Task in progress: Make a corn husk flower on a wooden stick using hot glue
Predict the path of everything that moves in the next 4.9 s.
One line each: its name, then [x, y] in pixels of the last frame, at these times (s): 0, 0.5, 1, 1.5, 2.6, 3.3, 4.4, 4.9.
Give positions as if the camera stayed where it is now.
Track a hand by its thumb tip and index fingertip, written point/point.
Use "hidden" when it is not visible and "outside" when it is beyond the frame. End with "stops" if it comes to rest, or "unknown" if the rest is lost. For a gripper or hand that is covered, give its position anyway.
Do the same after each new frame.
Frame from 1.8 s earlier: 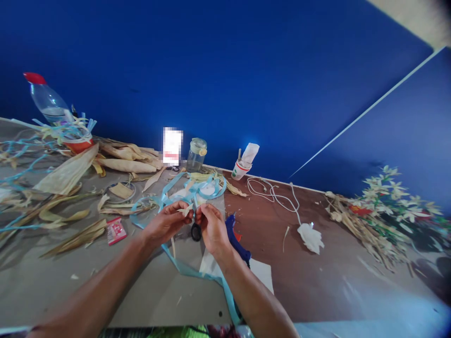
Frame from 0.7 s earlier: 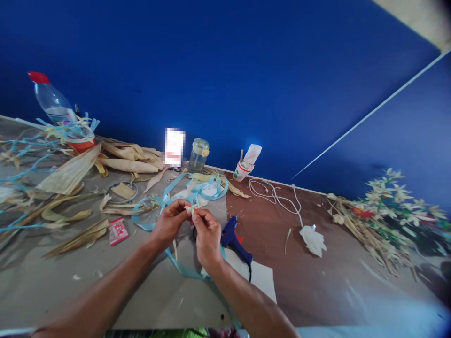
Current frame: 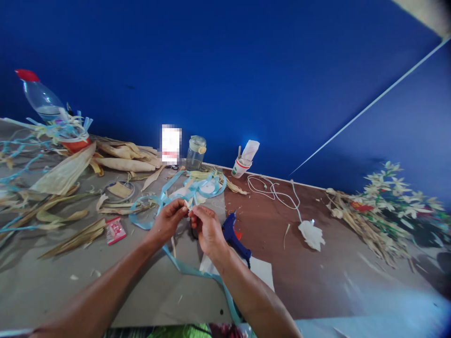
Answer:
small corn husk flower: [189, 207] [187, 206] [188, 207] [187, 206] [185, 209] [180, 204] [172, 198] [174, 201]
black-handled scissors: [192, 228] [192, 228] [192, 228] [192, 228] [192, 228] [194, 223] [194, 214] [190, 222]
left hand: [190, 208]/[189, 212] [187, 206]/[188, 209] [188, 207]/[189, 213] [187, 208]/[189, 211] [185, 210]/[187, 216] [181, 204]/[184, 205] [174, 201]/[175, 203] [171, 200]/[176, 205]
right hand: [193, 207]/[192, 215] [191, 213]/[191, 216] [199, 203]/[197, 207] [198, 208]/[198, 210] [219, 200]/[220, 200] [198, 225]/[199, 219] [200, 225]/[198, 214] [178, 179]/[175, 176]

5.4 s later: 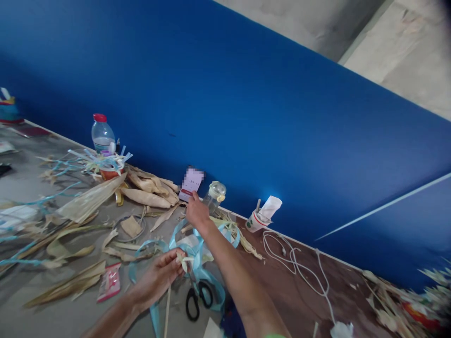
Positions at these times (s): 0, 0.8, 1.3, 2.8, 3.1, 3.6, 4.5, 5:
small corn husk flower: [185, 261] [181, 255] [180, 254] [183, 252] [181, 252] [183, 257] stops
black-handled scissors: [195, 288] [194, 289] [193, 285] [214, 291] [207, 297] [208, 302] stops
left hand: [182, 258]/[184, 267] [182, 254]/[181, 257] [180, 254]/[180, 257] [183, 256]/[186, 259] [183, 255]/[184, 258] [185, 256]/[183, 262] [186, 261]/[184, 266] [186, 259]/[181, 268]
right hand: [189, 209]/[187, 202] [198, 292]/[202, 278] [198, 297]/[198, 283] [212, 311]/[206, 286] [196, 325]/[194, 294] [202, 328]/[198, 302] [208, 331]/[203, 314] [208, 332]/[203, 314]

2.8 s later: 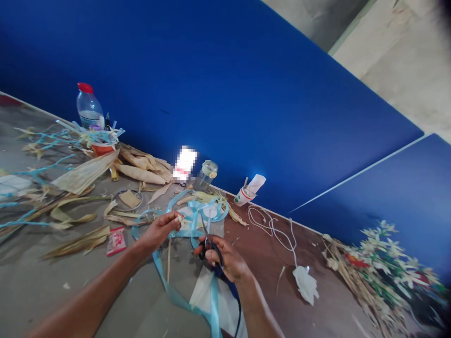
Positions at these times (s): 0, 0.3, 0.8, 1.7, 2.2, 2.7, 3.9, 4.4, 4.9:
small corn husk flower: [180, 217] [178, 216] [180, 220] [180, 222] [181, 223] [180, 224] [181, 228] [182, 234] [183, 235]
black-handled scissors: [207, 240] [201, 246] [202, 251] [204, 253] [204, 253] [204, 254] [209, 259] [208, 263] [208, 263]
left hand: [180, 219]/[183, 223] [180, 218]/[181, 221] [182, 219]/[180, 224] [183, 223]/[180, 228] [183, 221]/[178, 230] [182, 221]/[177, 229] [182, 225]/[176, 233] [185, 230]/[176, 238] [186, 233]/[177, 240]
right hand: [205, 254]/[200, 241] [193, 263]/[190, 247] [197, 268]/[193, 254] [201, 271]/[197, 261] [201, 272]/[197, 262] [202, 271]/[197, 261] [208, 271]/[200, 265] [208, 269]/[200, 269] [209, 273]/[199, 270]

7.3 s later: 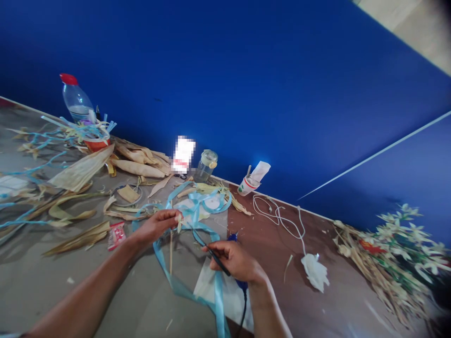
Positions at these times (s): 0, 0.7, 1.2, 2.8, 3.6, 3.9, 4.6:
small corn husk flower: [179, 222] [179, 222] [180, 224] [178, 221] [175, 212] [174, 212] [179, 214]
black-handled scissors: [209, 249] [210, 251] [210, 254] [211, 262] [188, 247] [187, 251] [184, 253]
left hand: [179, 219]/[178, 224] [180, 219]/[178, 224] [180, 221]/[178, 227] [176, 219]/[178, 221] [176, 212]/[176, 209] [176, 214]/[176, 208] [179, 217]/[181, 214]
right hand: [205, 268]/[200, 254] [207, 267]/[201, 254] [210, 264]/[202, 259] [210, 283]/[202, 268] [192, 257]/[195, 248] [186, 267]/[194, 245] [180, 212]/[183, 216]

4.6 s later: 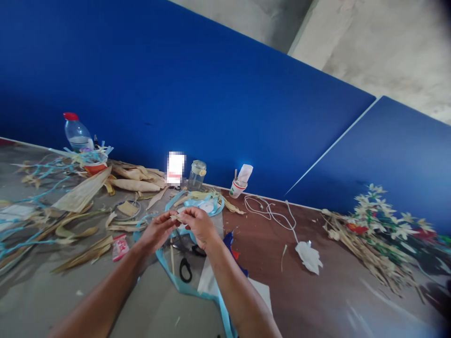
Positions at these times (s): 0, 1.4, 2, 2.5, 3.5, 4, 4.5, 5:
small corn husk flower: [177, 217] [177, 218] [168, 208] [169, 208] [172, 212] stops
left hand: [177, 220]/[178, 217] [177, 219]/[178, 217] [168, 212]/[166, 210] [170, 211]/[167, 209] [177, 217]/[176, 214] [184, 222]/[184, 217] [185, 221]/[182, 223] unknown
right hand: [178, 214]/[180, 218] [183, 214]/[183, 217] [197, 210]/[197, 208] [202, 204]/[202, 201] [210, 213]/[208, 216] [192, 219]/[190, 221] [193, 219]/[191, 220] [196, 214]/[196, 218]

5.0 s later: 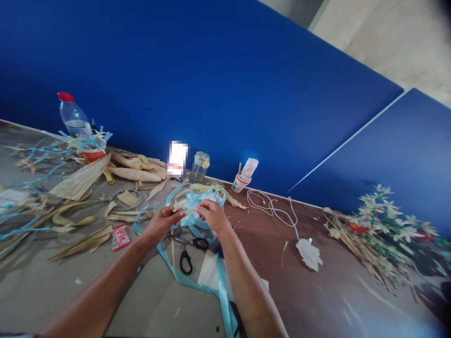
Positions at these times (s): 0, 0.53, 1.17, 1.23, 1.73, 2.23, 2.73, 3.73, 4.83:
black-handled scissors: [186, 247] [185, 246] [186, 246] [185, 246] [186, 246] [190, 239] [178, 230] [197, 205] [202, 205]
right hand: [197, 207]/[198, 211] [185, 251]/[187, 247] [188, 259]/[191, 243] [187, 259]/[191, 244] [191, 255]/[192, 249] [195, 242]/[191, 231] [177, 241]/[179, 226] [189, 209]/[196, 200] [194, 209]/[198, 202]

